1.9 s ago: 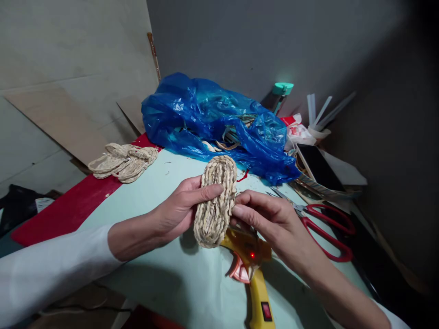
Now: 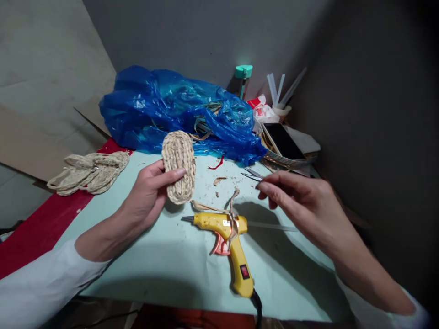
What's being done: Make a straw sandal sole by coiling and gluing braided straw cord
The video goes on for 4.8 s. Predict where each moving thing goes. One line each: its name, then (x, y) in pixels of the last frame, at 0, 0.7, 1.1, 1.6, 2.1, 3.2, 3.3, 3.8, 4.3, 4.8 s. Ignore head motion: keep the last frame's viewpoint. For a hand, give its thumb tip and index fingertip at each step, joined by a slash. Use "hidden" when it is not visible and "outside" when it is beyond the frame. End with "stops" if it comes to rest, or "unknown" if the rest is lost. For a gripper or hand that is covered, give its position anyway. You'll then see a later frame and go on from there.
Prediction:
coiled braided straw sole: (179, 167) (174, 163) (174, 165) (176, 168) (179, 171) (182, 173) (181, 173) (188, 176) (187, 183) (178, 181)
red-handled scissors: (255, 177) (255, 177) (255, 177) (255, 177) (255, 177) (255, 177) (255, 177) (255, 177) (278, 185) (273, 184)
loose straw offcut: (229, 212) (229, 212) (277, 168) (321, 161) (313, 162) stops
left hand: (191, 171)/(189, 162) (185, 166)/(184, 158) (185, 167)/(185, 158) (188, 170)/(187, 162) (189, 172)/(189, 164) (192, 174)/(192, 168) (191, 174)/(191, 167) (194, 182)/(196, 170) (194, 184)/(200, 176) (181, 180)/(190, 173)
right hand: (261, 186)/(262, 197) (250, 213)/(233, 200) (286, 179)/(287, 187) (329, 164)/(332, 171) (236, 195)/(217, 184) (262, 193)/(255, 196) (260, 191)/(252, 197) (247, 214)/(245, 225) (298, 206)/(289, 199) (281, 190)/(279, 180)

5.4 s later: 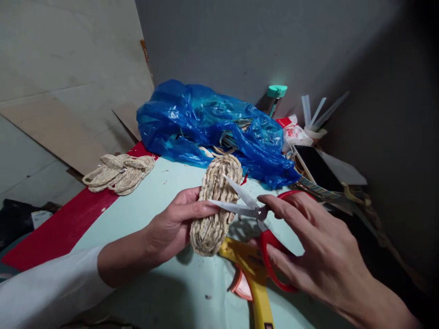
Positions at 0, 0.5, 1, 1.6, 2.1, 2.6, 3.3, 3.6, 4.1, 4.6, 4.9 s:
coiled braided straw sole: (215, 205) (221, 208) (222, 208) (218, 201) (226, 213) (222, 200) (225, 214) (228, 209) (247, 234) (243, 232) (245, 224)
red-handled scissors: (266, 221) (273, 229) (292, 227) (273, 242) (278, 249) (304, 216) (297, 222) (320, 221) (320, 223) (312, 221) (318, 217)
left hand: (224, 207)/(227, 193) (228, 211)/(235, 201) (227, 207)/(229, 196) (223, 204)/(225, 191) (232, 218)/(235, 204) (228, 211)/(228, 207) (231, 221)/(236, 212) (231, 220)/(234, 206) (247, 234)/(247, 220) (233, 211)/(238, 213) (229, 200)/(230, 199)
right hand: (269, 233)/(262, 202) (283, 228)/(275, 211) (275, 231)/(281, 209) (265, 248)/(265, 225) (280, 236)/(269, 232) (291, 214)/(292, 201) (300, 218)/(294, 204) (298, 212)/(297, 203) (274, 235)/(278, 210) (275, 233)/(277, 206) (278, 227)/(285, 204)

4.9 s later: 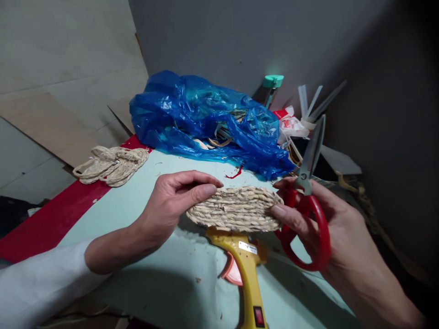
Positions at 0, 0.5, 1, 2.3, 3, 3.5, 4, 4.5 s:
coiled braided straw sole: (235, 209) (236, 197) (220, 202) (218, 210) (203, 224) (188, 221) (208, 205) (212, 187)
red-handled scissors: (305, 196) (309, 201) (283, 219) (279, 210) (273, 212) (281, 195) (272, 161) (263, 198)
left hand: (218, 185)/(220, 184) (219, 190)/(222, 191) (210, 182)/(206, 190) (213, 185)/(211, 192) (218, 186)/(225, 180) (214, 199)/(240, 204) (205, 172)/(230, 186) (212, 188)/(227, 176)
right hand: (267, 211)/(276, 190) (268, 207)/(277, 193) (265, 228)/(270, 211) (281, 214)/(277, 200) (276, 215)/(267, 203) (255, 208)/(257, 187) (242, 176)/(257, 160) (256, 213)/(263, 188)

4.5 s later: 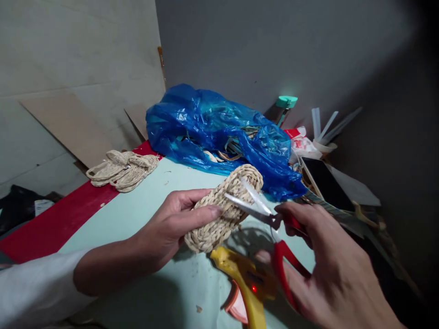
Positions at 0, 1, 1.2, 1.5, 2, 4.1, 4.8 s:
coiled braided straw sole: (224, 208) (228, 210) (225, 209) (225, 213) (229, 218) (242, 216) (233, 207)
red-handled scissors: (276, 227) (296, 224) (285, 228) (276, 233) (281, 234) (325, 230) (289, 233)
left hand: (225, 210)/(240, 198) (226, 215)/(237, 200) (226, 211)/(240, 199) (228, 215)/(242, 202) (229, 225)/(244, 213) (229, 211)/(231, 199) (218, 202)/(216, 191)
right hand: (268, 241)/(277, 215) (286, 226)/(287, 213) (278, 234)/(279, 211) (280, 237)/(270, 211) (286, 230)/(279, 218) (277, 232)/(295, 213) (269, 240)/(280, 211)

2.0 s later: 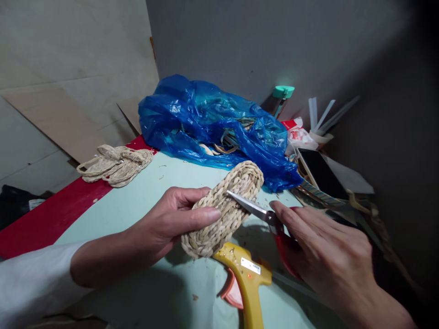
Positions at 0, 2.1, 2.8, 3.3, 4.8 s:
coiled braided straw sole: (223, 208) (236, 206) (228, 198) (214, 177) (240, 209)
red-handled scissors: (276, 223) (319, 216) (283, 221) (266, 224) (302, 215)
left hand: (223, 214)/(239, 203) (223, 201)/(226, 189) (213, 192)/(210, 182) (192, 185)/(200, 177) (224, 228)/(222, 197)
right hand: (281, 219)/(273, 207) (272, 221)/(290, 201) (264, 229)/(275, 200) (262, 236)/(261, 217) (273, 215)/(273, 202)

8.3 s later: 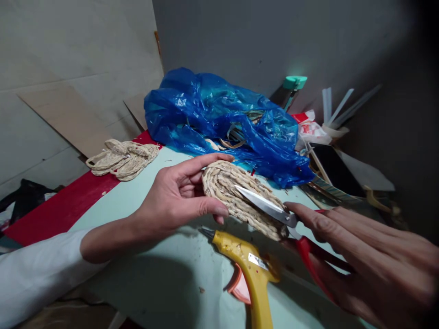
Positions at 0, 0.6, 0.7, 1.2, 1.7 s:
coiled braided straw sole: (245, 200) (245, 188) (245, 187) (231, 163) (186, 176)
red-handled scissors: (294, 227) (336, 208) (337, 209) (414, 208) (380, 230)
left hand: (233, 208)/(233, 159) (231, 195)/(228, 150) (230, 194)/(228, 149) (212, 163)/(205, 127) (189, 151)/(195, 146)
right hand: (309, 240)/(288, 207) (323, 228)/(320, 199) (325, 228)/(323, 198) (401, 227)/(354, 202) (360, 227)/(349, 207)

